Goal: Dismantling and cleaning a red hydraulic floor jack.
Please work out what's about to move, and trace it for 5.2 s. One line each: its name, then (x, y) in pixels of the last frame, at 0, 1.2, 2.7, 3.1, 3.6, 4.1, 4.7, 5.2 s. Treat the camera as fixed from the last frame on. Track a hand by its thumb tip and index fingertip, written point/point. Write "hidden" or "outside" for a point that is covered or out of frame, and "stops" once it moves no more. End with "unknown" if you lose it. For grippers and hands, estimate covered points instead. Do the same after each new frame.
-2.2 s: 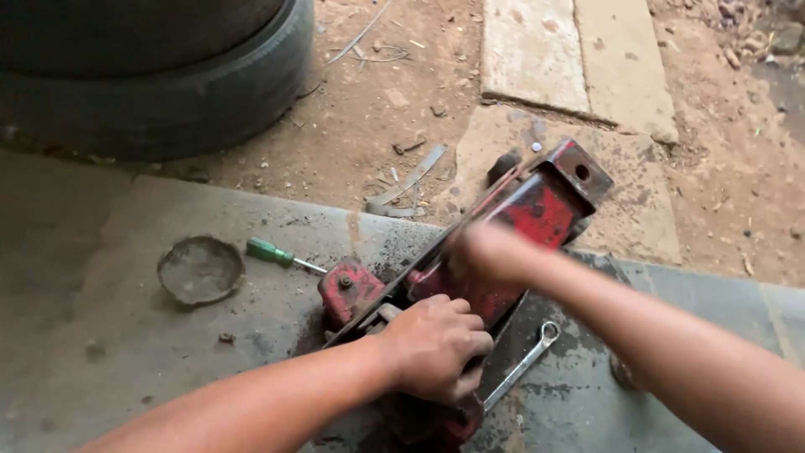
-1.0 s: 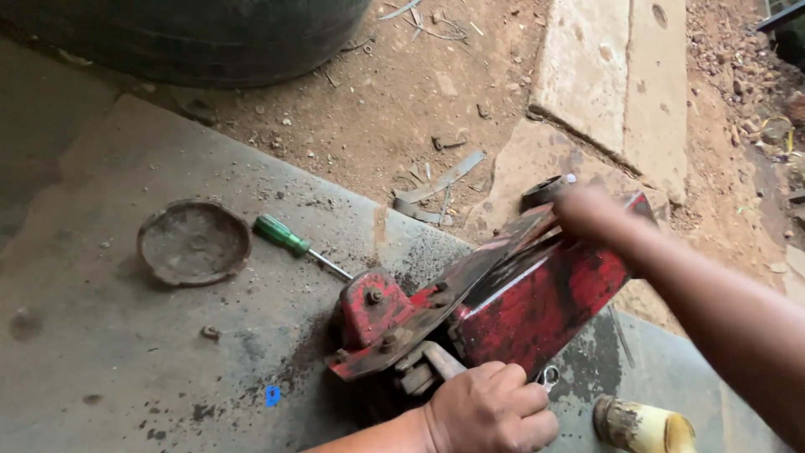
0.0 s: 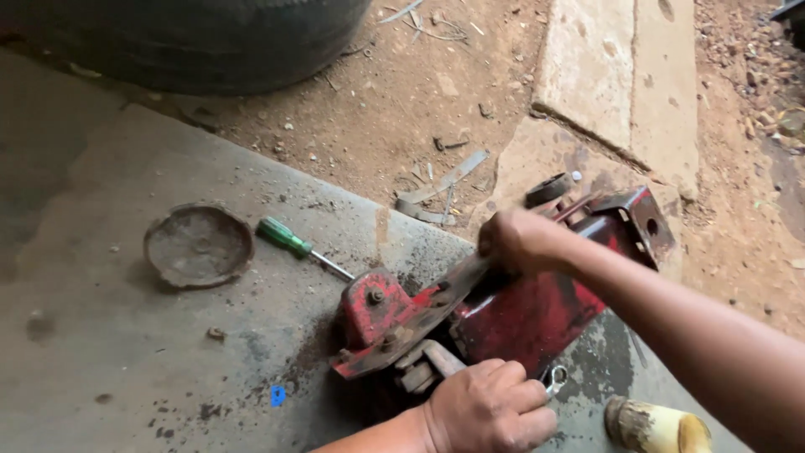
red hydraulic floor jack: (497, 308) (575, 322) (563, 340) (561, 337) (556, 341) (556, 339) (555, 336) (546, 358)
small olive-green cleaning brush: hidden hidden (551, 409) (529, 426) (520, 419) (517, 410) (537, 388) (540, 321)
grimy cream plastic jar: (658, 428) (647, 414) outside stops
left hand: (537, 428)/(525, 424) (564, 413)/(580, 409) (503, 403)/(506, 350) (502, 401)/(507, 347) (501, 403)/(505, 349) (501, 406)/(505, 354) (495, 403)/(498, 341) (467, 386)/(469, 299)
right hand: (489, 256)/(486, 252) (685, 422)/(674, 413) (560, 430)/(561, 404) (530, 446)/(529, 415) (525, 439)/(526, 410) (528, 429)/(523, 401) (565, 407)/(550, 378) (549, 341)/(540, 322)

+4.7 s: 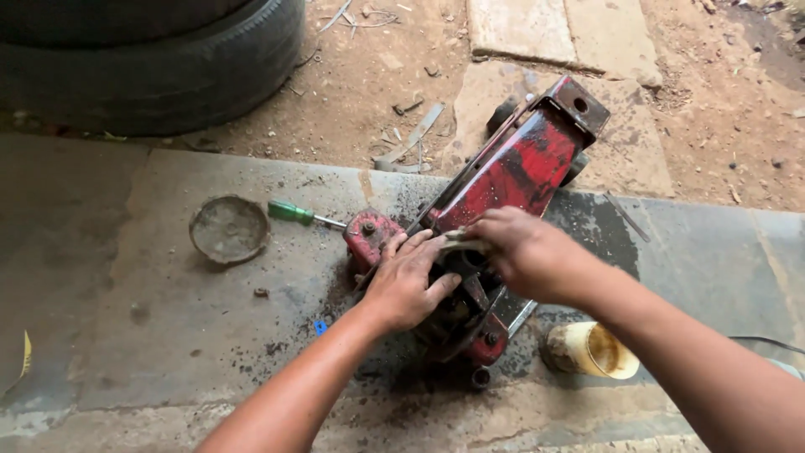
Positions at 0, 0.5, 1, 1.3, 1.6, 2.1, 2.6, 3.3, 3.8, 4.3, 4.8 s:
red hydraulic floor jack: (484, 214) (484, 235) (469, 235) (468, 232) (473, 219) (463, 225) (464, 221) (483, 213) (507, 202) (498, 200) (491, 209)
small olive-green cleaning brush: (463, 244) (462, 203) (432, 221) (423, 240) hidden hidden hidden hidden hidden (475, 236) (439, 222)
left hand: (455, 279)/(446, 235) (434, 277)/(413, 211) (415, 278)/(399, 223) (414, 280)/(403, 226) (411, 284)/(400, 229) (403, 291)/(407, 230) (411, 293)/(400, 226) (421, 285)/(414, 229) (421, 279)/(416, 227) (416, 281)/(411, 228) (416, 284)/(411, 230)
right hand: (488, 251)/(469, 234) (470, 213)/(465, 206) (440, 220)/(430, 219) (440, 230)/(432, 226) (420, 267)/(426, 269) (400, 306)/(403, 302) (413, 293)/(394, 287) (483, 263)/(475, 262) (495, 222)/(482, 210) (517, 237)/(496, 217) (442, 219)/(429, 217)

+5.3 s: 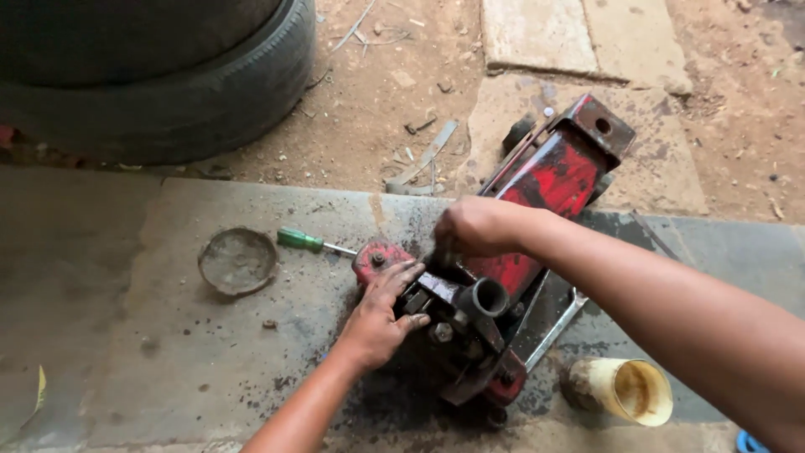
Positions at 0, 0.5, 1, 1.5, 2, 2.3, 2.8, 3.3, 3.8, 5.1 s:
red hydraulic floor jack: (497, 258) (501, 246) (496, 247) (488, 243) (488, 243) (488, 243) (488, 243) (488, 243) (488, 243) (493, 248)
small olive-green cleaning brush: (444, 252) (561, 302) (672, 350) (624, 357) (562, 367) (432, 326) hidden hidden hidden (392, 322)
left hand: (425, 319)/(420, 264) (425, 321)/(421, 264) (427, 319)/(419, 260) (354, 303)/(356, 292) (381, 345)/(378, 335) (368, 346)/(363, 335) (355, 374)/(352, 363) outside outside (387, 322)/(376, 300)
right hand: (452, 250)/(440, 249) (445, 253)/(441, 253) (660, 338)/(654, 314) (603, 395)/(586, 379) (574, 388)/(554, 352) (430, 379)/(439, 373) (432, 418)/(442, 402) (398, 382)/(407, 372) (381, 342)/(383, 319) (484, 287)/(473, 275)

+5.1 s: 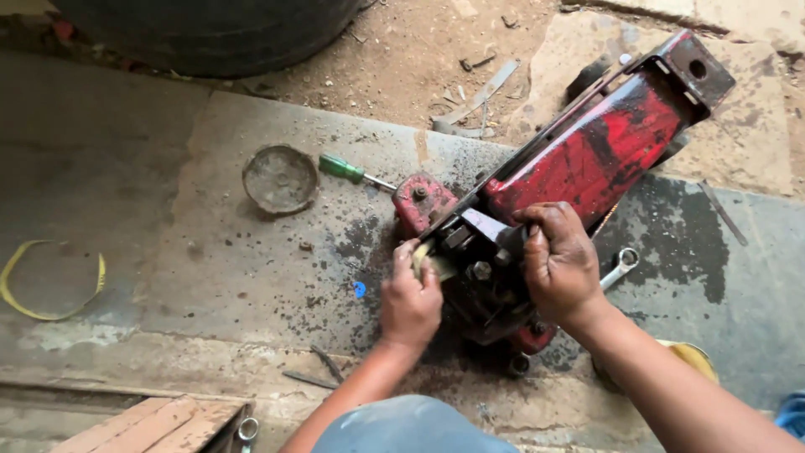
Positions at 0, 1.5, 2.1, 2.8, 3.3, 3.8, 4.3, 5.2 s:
red hydraulic floor jack: (547, 193) (547, 191) (542, 184) (542, 188) (542, 190) (540, 185) (535, 191) (534, 180)
small olive-green cleaning brush: (431, 262) (458, 268) (439, 261) (440, 261) (449, 268) (493, 302) (458, 281) (636, 331)
left hand: (426, 261)/(417, 239) (445, 285)/(446, 270) (435, 272)/(433, 265) (445, 271)/(443, 265) (441, 271)/(438, 268) (477, 305)/(478, 305) (449, 272)/(446, 269) (464, 370)/(463, 340)
right hand: (534, 230)/(523, 218) (534, 223)/(524, 212) (531, 223)/(522, 210) (532, 221)/(522, 211) (532, 221)/(521, 209) (532, 219)/(522, 208) (530, 221)/(520, 208) (631, 349)/(630, 309)

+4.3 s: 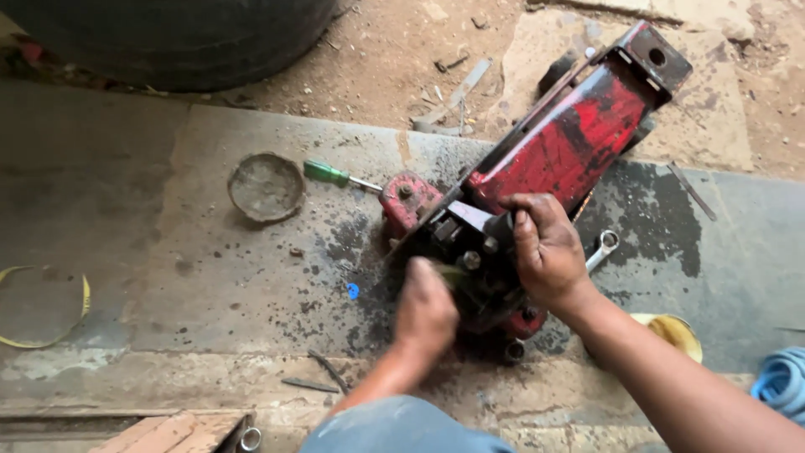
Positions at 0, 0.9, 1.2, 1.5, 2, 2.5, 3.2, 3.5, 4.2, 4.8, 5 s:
red hydraulic floor jack: (525, 181) (525, 169) (525, 169) (525, 169) (525, 169) (525, 169) (525, 169) (525, 169) (531, 133) (537, 113) (534, 123)
small olive-green cleaning brush: (449, 276) (619, 315) (661, 343) hidden hidden hidden hidden hidden hidden hidden hidden
left hand: (441, 267)/(437, 265) (460, 360)/(457, 333) (472, 279)/(457, 238) (457, 267)/(465, 240) (480, 270)/(455, 243) (476, 268)/(460, 241) (472, 269)/(453, 250) (476, 278)/(452, 239) (444, 186)/(429, 187) (423, 213)/(419, 204) (426, 212)/(421, 204)
right hand: (519, 212)/(508, 200) (615, 332)/(613, 295) (652, 357)/(651, 340) (648, 351)/(640, 335) (632, 348)/(625, 339) (637, 346)/(635, 343) (615, 350)/(597, 338) (642, 352)/(633, 349) (635, 33)/(653, 43) (617, 49)/(635, 59) (620, 49)/(640, 56)

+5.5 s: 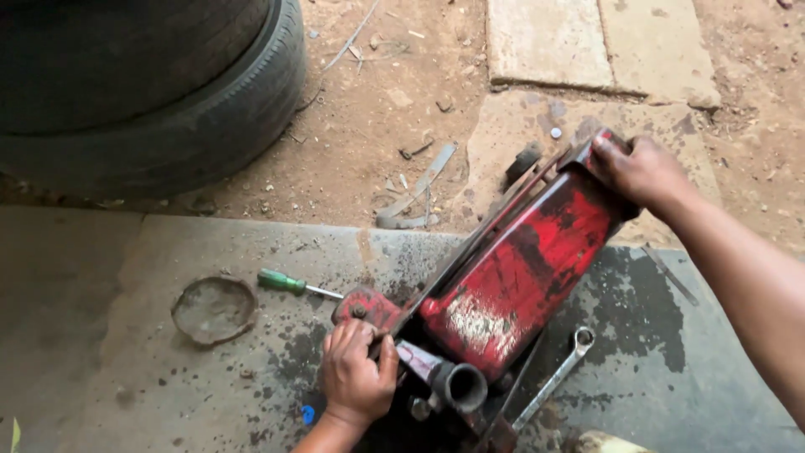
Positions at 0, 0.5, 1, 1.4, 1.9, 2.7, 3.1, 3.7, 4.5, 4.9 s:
red hydraulic floor jack: (484, 296) (490, 285) (500, 289) (492, 291) (485, 324) (458, 386) stops
small olive-green cleaning brush: hidden hidden hidden hidden hidden hidden outside hidden hidden (484, 452)
left hand: (390, 338)/(379, 339) (379, 358)/(372, 345) (387, 355)/(380, 343) (378, 348)/(372, 338) (376, 342)/(368, 338) (339, 391)/(328, 383) outside/(317, 450) outside outside outside
right hand: (595, 142)/(625, 161) (591, 139)/(615, 146) (596, 139)/(618, 153) (584, 145)/(608, 162) (608, 155)/(635, 144) outside outside outside outside outside

